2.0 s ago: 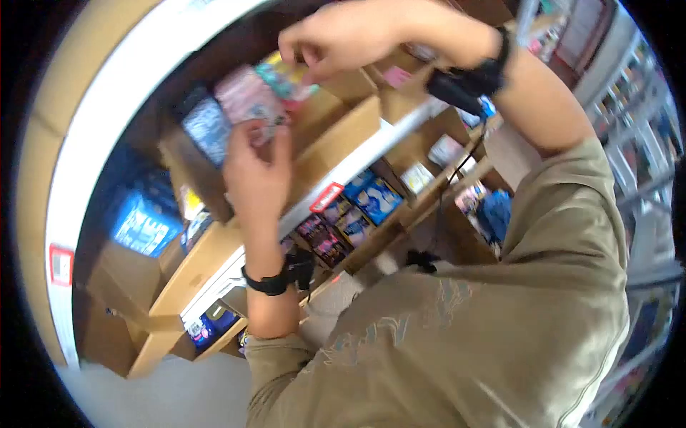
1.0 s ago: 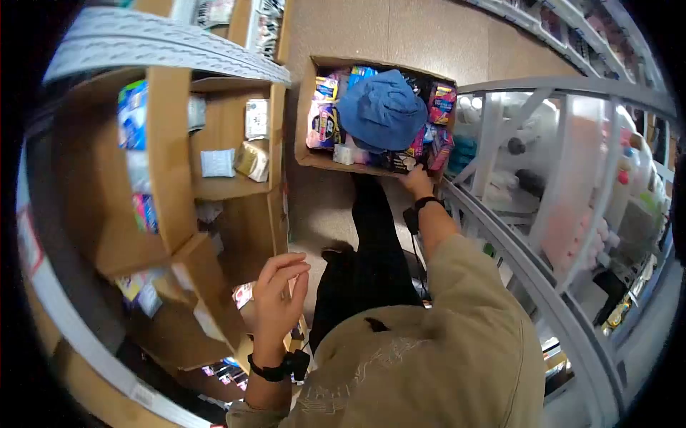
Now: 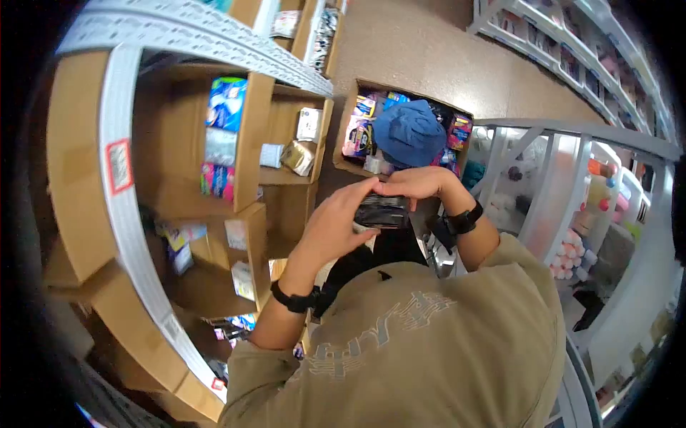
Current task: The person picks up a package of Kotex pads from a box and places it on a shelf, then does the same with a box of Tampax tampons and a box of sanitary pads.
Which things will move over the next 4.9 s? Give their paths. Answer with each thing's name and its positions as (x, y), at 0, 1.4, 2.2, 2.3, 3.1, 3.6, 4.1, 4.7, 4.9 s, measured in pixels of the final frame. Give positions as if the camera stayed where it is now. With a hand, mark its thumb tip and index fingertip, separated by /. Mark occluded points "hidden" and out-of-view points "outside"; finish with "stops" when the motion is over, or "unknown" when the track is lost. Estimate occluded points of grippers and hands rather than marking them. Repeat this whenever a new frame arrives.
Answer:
black Kotex pad package: (382, 211) (254, 297) (352, 184) (356, 168) (309, 239) outside outside outside outside
blue cloth: (409, 133) (409, 133) (400, 135) (401, 138) (387, 125) stops
left hand: (379, 224)/(377, 181) (220, 335)/(208, 302) (346, 178)/(341, 168) (356, 161)/(345, 151) (268, 238)/(284, 221) outside outside outside outside
right hand: (375, 186)/(381, 200) (251, 225)/(243, 204) (410, 140)/(418, 135) (407, 152)/(416, 146) (346, 170)/(346, 148) outside outside outside outside

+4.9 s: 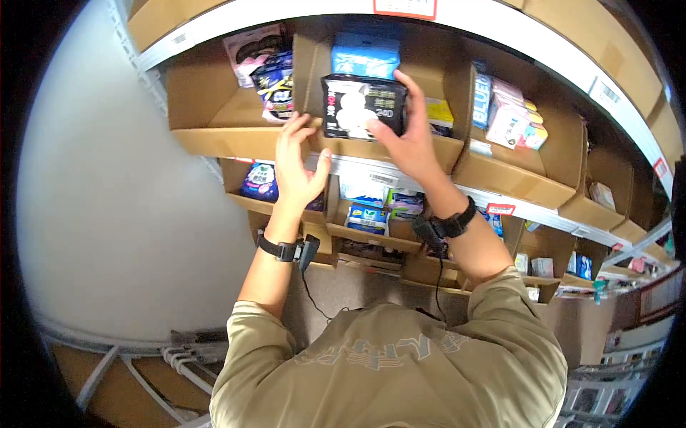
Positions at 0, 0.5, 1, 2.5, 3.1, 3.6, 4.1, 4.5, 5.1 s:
black Kotex pad package: (363, 107) (412, 122) (435, 140) (616, 195) (613, 187) (592, 200) (589, 189) (615, 175) (618, 171)
black Kotex pad package: (581, 145) (581, 145) (581, 145) (581, 145) (581, 145) (581, 145) (587, 150) (591, 212) (592, 202)
left hand: (326, 145)/(313, 126) (397, 119)/(374, 86) (415, 124)/(398, 95) (615, 193)/(614, 170) (609, 184)/(609, 161) (589, 198)/(581, 172) (589, 192)/(577, 169) (612, 176)/(605, 165) (611, 166)/(610, 163)
right hand: (369, 121)/(395, 73) (427, 125)/(441, 93) (461, 160)/(479, 118) (605, 217)/(614, 209) (617, 199)/(619, 189) (597, 150)/(594, 138) (602, 162)/(601, 139) (618, 221)/(624, 186) (621, 203)/(626, 185)

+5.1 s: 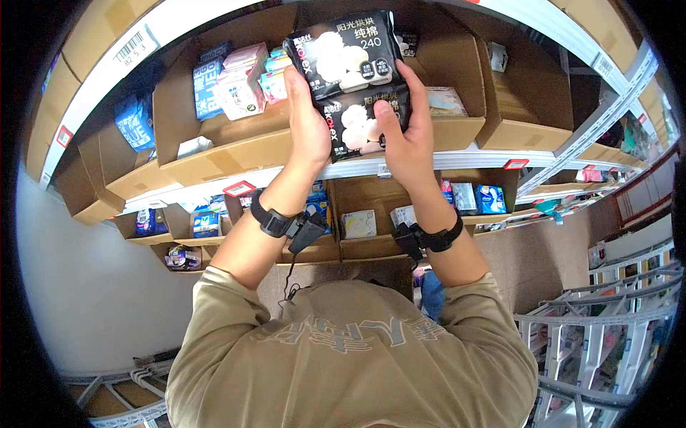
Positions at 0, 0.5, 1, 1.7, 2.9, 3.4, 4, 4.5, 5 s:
black Kotex pad package: (344, 55) (348, 61) (344, 61) (343, 60) (345, 56) (273, 49) (264, 113) (337, 93) (412, 57)
black Kotex pad package: (364, 123) (368, 130) (360, 129) (361, 121) (369, 125) (417, 77) (405, 43) hidden hidden
left hand: (291, 64)/(319, 56) (302, 74)/(321, 60) (301, 74)/(317, 61) (302, 76)/(313, 63) (303, 64)/(314, 63) (227, 73)/(244, 63) (214, 131)/(224, 113) (295, 88)/(298, 76) (350, 90)/(348, 75)
right hand: (378, 102)/(396, 63) (377, 65)/(400, 69) (374, 73)/(401, 66) (350, 99)/(401, 58) (397, 127)/(409, 76) (417, 89)/(439, 16) (405, 37)/(406, 16) (372, 58)/(340, 20) (417, 59)/(412, 38)

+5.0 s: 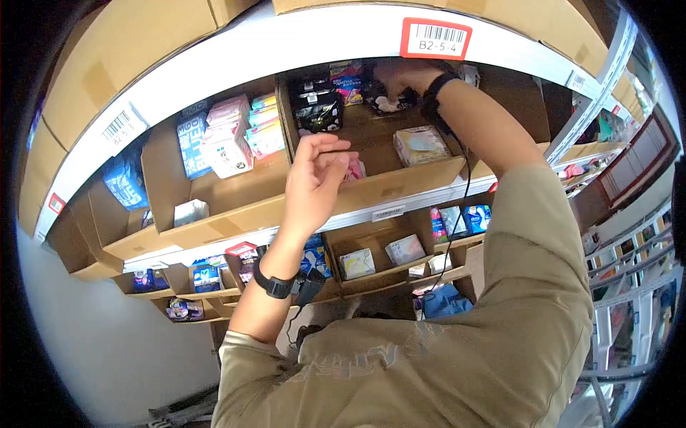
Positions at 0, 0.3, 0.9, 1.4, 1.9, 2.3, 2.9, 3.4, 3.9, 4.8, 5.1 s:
blue cloth: (445, 301) (445, 301) (445, 301) (445, 301) (445, 301) (445, 301) (445, 301) (474, 309) (488, 309) (461, 319) (461, 319)
pink Tampax box: hidden hidden hidden hidden (440, 353) (441, 349) (491, 314) (473, 301) (478, 297) (495, 290) (479, 276)
left hand: (342, 153)/(338, 137) (347, 163)/(346, 154) (354, 172)/(354, 168) (411, 266)/(415, 273) (462, 314)/(463, 318) (463, 314)/(465, 315) (492, 310)/(490, 305) (476, 289)/(474, 296) (484, 299)/(482, 297) (495, 286)/(494, 279) (472, 275)/(472, 255)
right hand: (396, 100)/(389, 78) (395, 89)/(384, 69) (390, 101)/(393, 84) (480, 316)/(483, 309) (433, 353)/(445, 355) (443, 350)/(450, 351) (504, 307)/(505, 305) (474, 323)/(479, 325) (487, 309)/(501, 306) (490, 312)/(492, 313) (497, 276)/(503, 253)

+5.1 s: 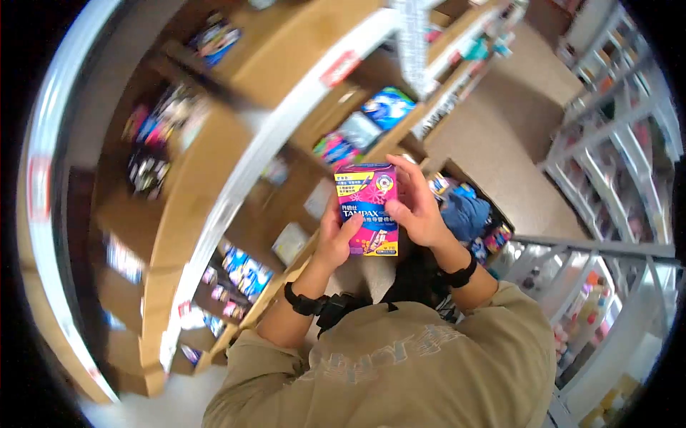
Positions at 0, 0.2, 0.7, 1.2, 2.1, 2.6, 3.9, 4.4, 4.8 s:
pink Tampax box: (367, 210) (234, 297) (160, 404) (161, 393) (139, 359) (140, 351) (123, 294) (122, 228) (118, 246)
left hand: (360, 213)/(354, 182) (232, 300)/(221, 268) (159, 415)/(152, 406) (162, 403)/(159, 396) (137, 368)/(134, 359) (137, 360)/(135, 351) (117, 307)/(114, 290) (112, 248)/(113, 227) (109, 270)/(109, 250)
right hand: (386, 201)/(389, 156) (246, 311)/(225, 244) (154, 401)/(144, 393) (159, 377)/(151, 380) (154, 352)/(137, 349) (157, 351)/(137, 348) (151, 285)/(129, 278) (183, 201)/(163, 176) (139, 178)/(133, 152)

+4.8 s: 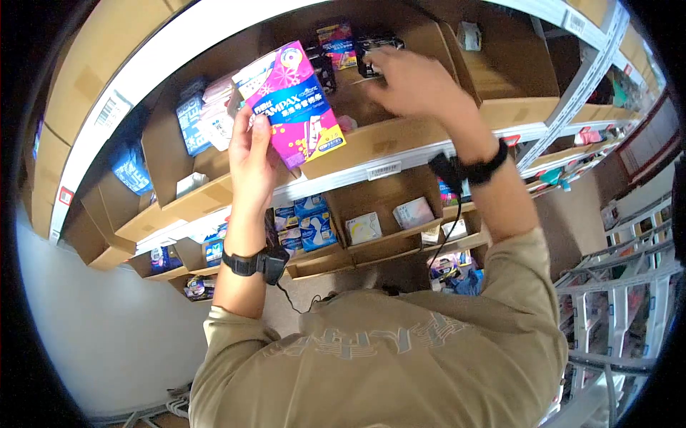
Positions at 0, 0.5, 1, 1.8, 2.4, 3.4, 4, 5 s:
pink Tampax box: (289, 105) (244, 134) (249, 131) (293, 158) (276, 166) (266, 162) (255, 161) (264, 191)
pink Tampax box: (339, 50) (341, 50) (334, 32) (377, 157) (355, 151) (335, 140) (332, 149) (333, 166)
left hand: (255, 114)/(260, 97) (214, 148)/(219, 127) (221, 143)/(228, 123) (239, 153)/(291, 131) (236, 162)/(291, 145) (217, 164)/(266, 137) (205, 167)/(262, 140) (236, 210)/(268, 169)
right hand: (373, 83)/(378, 59) (348, 35)/(356, 30) (345, 19)/(359, 15) (386, 95)/(374, 93) (351, 109)/(373, 102) (312, 203)/(337, 114) (364, 198)/(365, 124) (325, 163)/(335, 80)

